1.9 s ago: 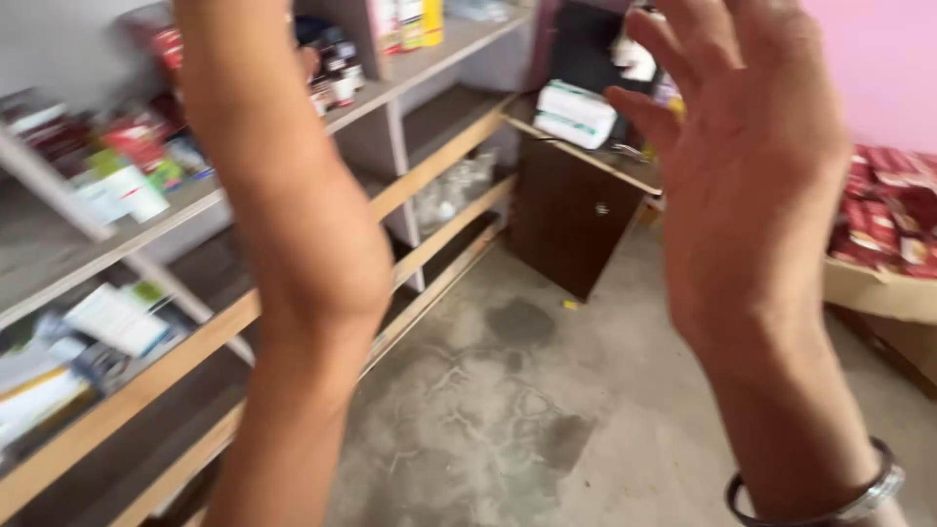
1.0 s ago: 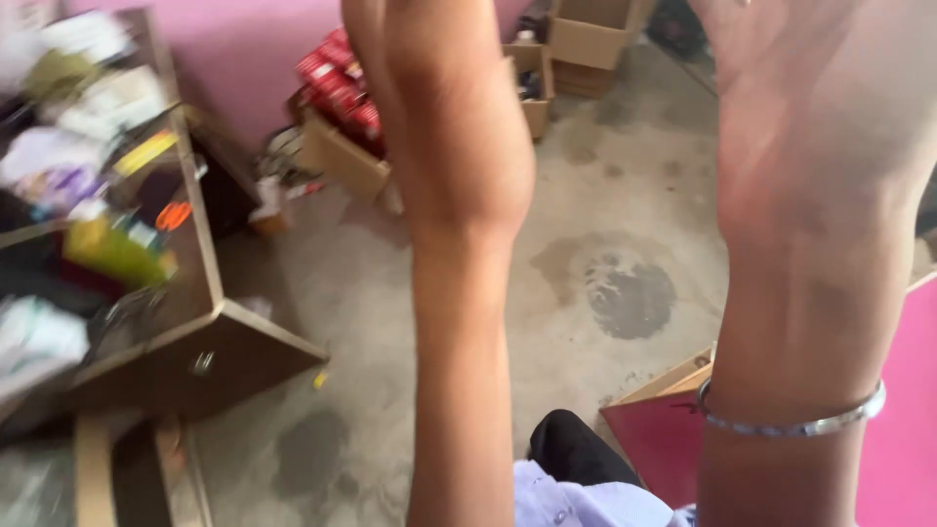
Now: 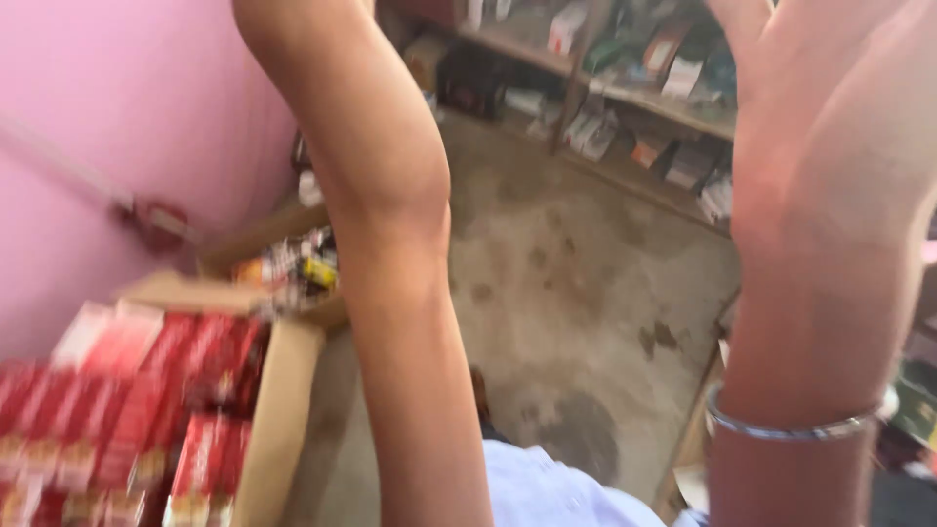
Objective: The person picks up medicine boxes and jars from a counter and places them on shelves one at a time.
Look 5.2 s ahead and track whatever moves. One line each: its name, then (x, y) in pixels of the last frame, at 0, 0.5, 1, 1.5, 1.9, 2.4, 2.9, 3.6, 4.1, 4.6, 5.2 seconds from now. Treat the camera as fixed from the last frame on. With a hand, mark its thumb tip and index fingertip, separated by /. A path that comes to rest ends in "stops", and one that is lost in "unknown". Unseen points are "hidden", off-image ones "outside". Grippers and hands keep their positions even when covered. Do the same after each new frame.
red and orange chyawanprash jar: hidden hidden hidden outside outside outside outside outside outside (177, 171) hidden
wide red plastic jar: hidden hidden hidden outside outside outside outside outside outside (127, 84) outside
left hand: outside outside outside outside outside outside outside outside outside (215, 41)/(98, 73) unknown
right hand: (871, 37)/outside outside outside outside outside outside outside outside outside (271, 26)/outside unknown

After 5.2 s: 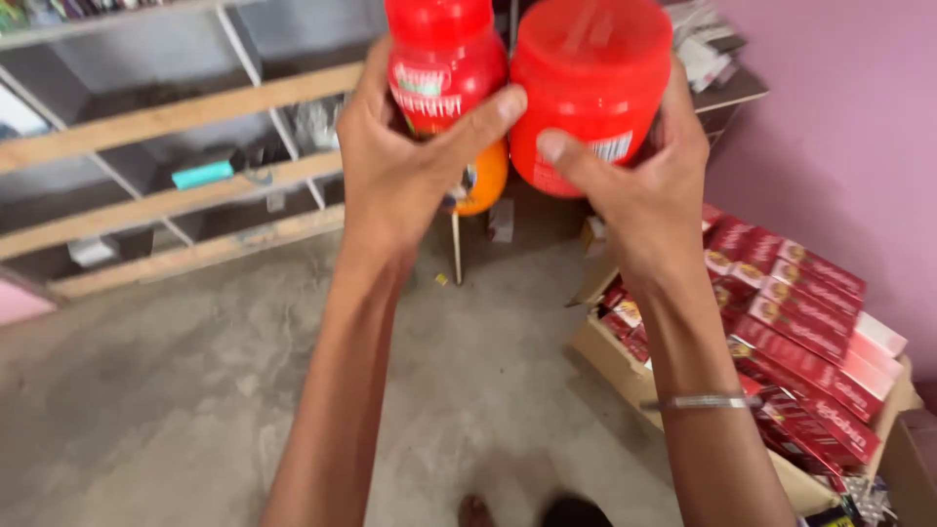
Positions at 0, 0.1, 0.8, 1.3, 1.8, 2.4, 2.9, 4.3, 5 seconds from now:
red and orange chyawanprash jar: (447, 100) (390, 66) outside outside outside outside outside outside outside
wide red plastic jar: (590, 95) (527, 66) outside outside outside outside outside outside outside
left hand: (516, 100)/(468, 39) (441, 58)/(395, 3) outside outside outside outside outside outside outside
right hand: (549, 134)/(610, 35) (474, 94)/(525, 8) outside outside outside outside outside outside outside

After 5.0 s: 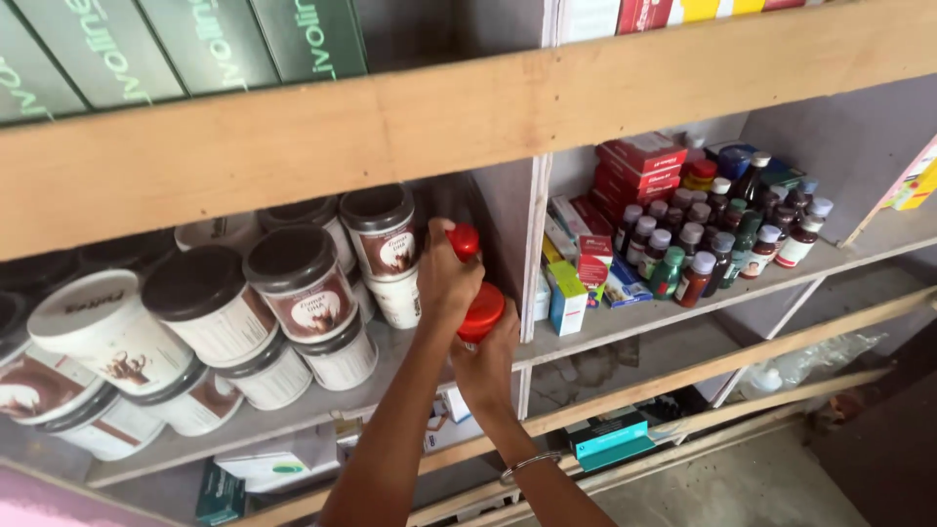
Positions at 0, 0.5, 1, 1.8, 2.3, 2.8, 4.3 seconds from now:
red and orange chyawanprash jar: (463, 249) (447, 229) hidden hidden (501, 169) hidden hidden
wide red plastic jar: (479, 313) (476, 307) (481, 286) (490, 258) (502, 218) hidden hidden
left hand: (477, 251)/(450, 224) (484, 254)/(423, 210) (474, 235)/(454, 211) (512, 275)/(494, 245) (629, 200)/(622, 176) outside unknown
right hand: (448, 334)/(499, 293) (448, 334)/(500, 298) (440, 321)/(498, 292) (474, 338)/(488, 317) (845, 259)/(814, 228) outside unknown

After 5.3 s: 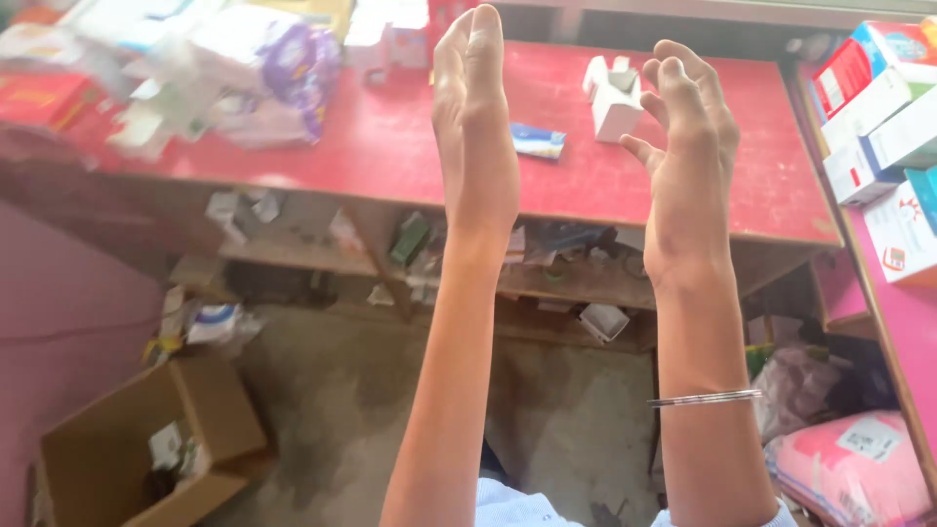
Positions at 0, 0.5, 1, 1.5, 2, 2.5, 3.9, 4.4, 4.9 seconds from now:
bunch of white medicine boxes: (613, 100) (613, 100) (613, 100) (598, 79) (561, 99) (567, 98) outside (177, 271) hidden
left hand: (480, 32)/(484, 13) outside (573, 64)/(562, 80) (600, 66)/(556, 76) (537, 94)/(493, 84) (567, 78)/(555, 87) outside (153, 241)/(46, 241) unknown
right hand: (674, 70)/(654, 49) outside (653, 75)/(632, 89) (622, 58)/(586, 72) (612, 70)/(604, 77) (580, 95)/(575, 102) outside (165, 202)/(129, 192) unknown

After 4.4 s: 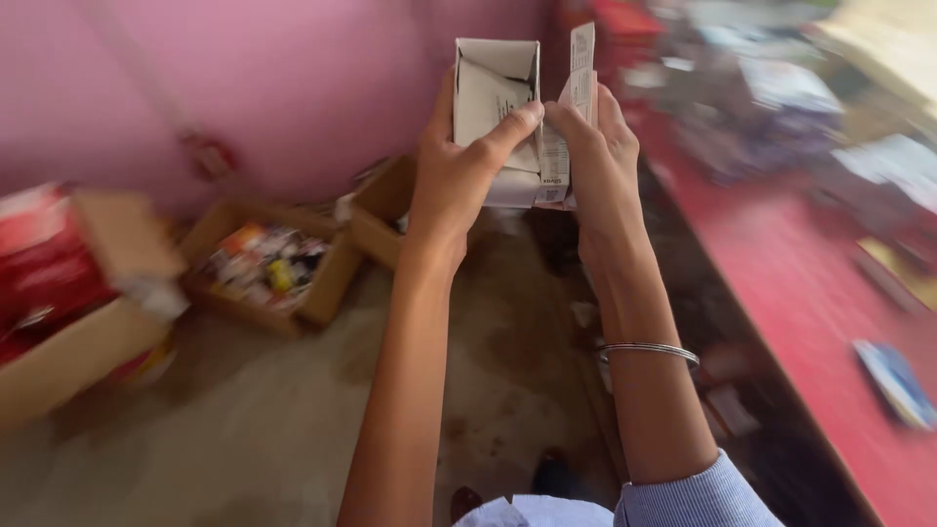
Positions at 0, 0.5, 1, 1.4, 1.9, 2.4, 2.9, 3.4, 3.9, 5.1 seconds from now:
bunch of white medicine boxes: (520, 124) outside outside hidden hidden hidden hidden hidden hidden hidden
left hand: (533, 104)/(507, 63) outside outside unknown
right hand: (560, 101)/(556, 85) outside outside outside unknown

